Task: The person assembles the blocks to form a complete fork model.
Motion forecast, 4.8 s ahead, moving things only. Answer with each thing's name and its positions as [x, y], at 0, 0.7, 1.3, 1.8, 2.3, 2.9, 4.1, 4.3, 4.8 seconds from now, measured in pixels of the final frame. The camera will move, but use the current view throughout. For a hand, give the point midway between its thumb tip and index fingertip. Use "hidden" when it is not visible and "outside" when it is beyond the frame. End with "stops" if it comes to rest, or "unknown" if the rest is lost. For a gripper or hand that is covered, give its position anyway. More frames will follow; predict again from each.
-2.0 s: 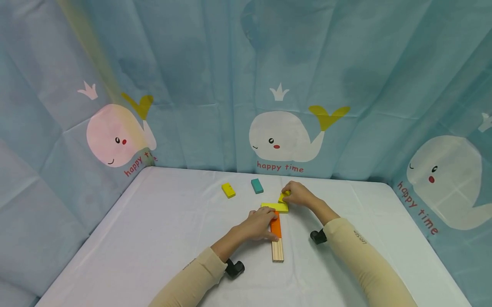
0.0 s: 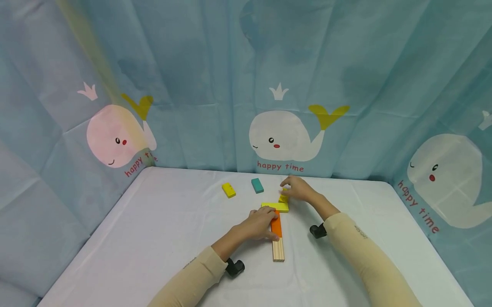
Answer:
small teal block: [258, 185] [258, 185] [258, 185] [257, 185] [257, 185] [257, 186] [267, 186] [269, 187] [272, 190]
right hand: [276, 191] [262, 186] [254, 187] [249, 187] [248, 189] [249, 189] [259, 188] [260, 190] [264, 193]

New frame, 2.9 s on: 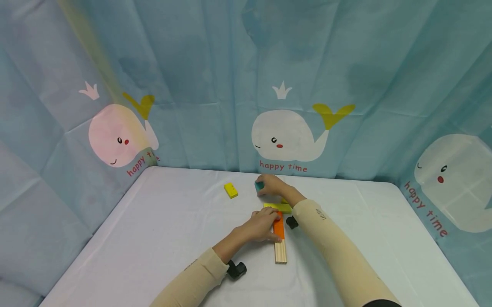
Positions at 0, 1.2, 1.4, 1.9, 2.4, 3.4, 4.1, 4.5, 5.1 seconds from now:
small teal block: [260, 186] [270, 186] [272, 188] [275, 191] [276, 193] stops
right hand: [251, 189] [261, 188] [263, 190] [266, 193] [268, 196] stops

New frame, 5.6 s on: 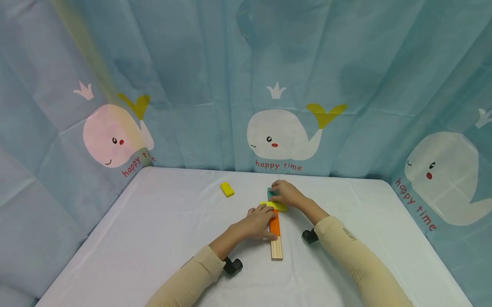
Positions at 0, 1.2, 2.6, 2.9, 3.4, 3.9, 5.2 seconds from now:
small yellow block: [227, 189] [227, 189] [228, 189] [227, 189] [228, 189] [228, 189] [238, 190]
left hand: [273, 230] [263, 221] [226, 191] [223, 191] [223, 192] [223, 192] [235, 192]
right hand: [265, 197] [269, 207] [267, 229] stops

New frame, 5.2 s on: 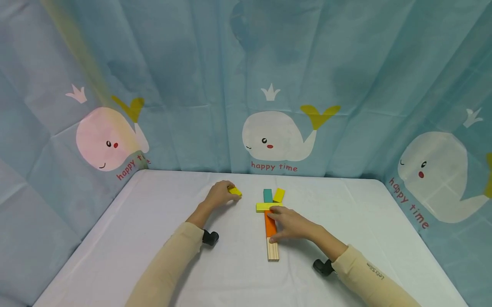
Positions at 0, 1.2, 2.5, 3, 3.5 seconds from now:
small yellow block: [234, 192] [251, 194] [256, 194] stops
left hand: [231, 193] [249, 196] stops

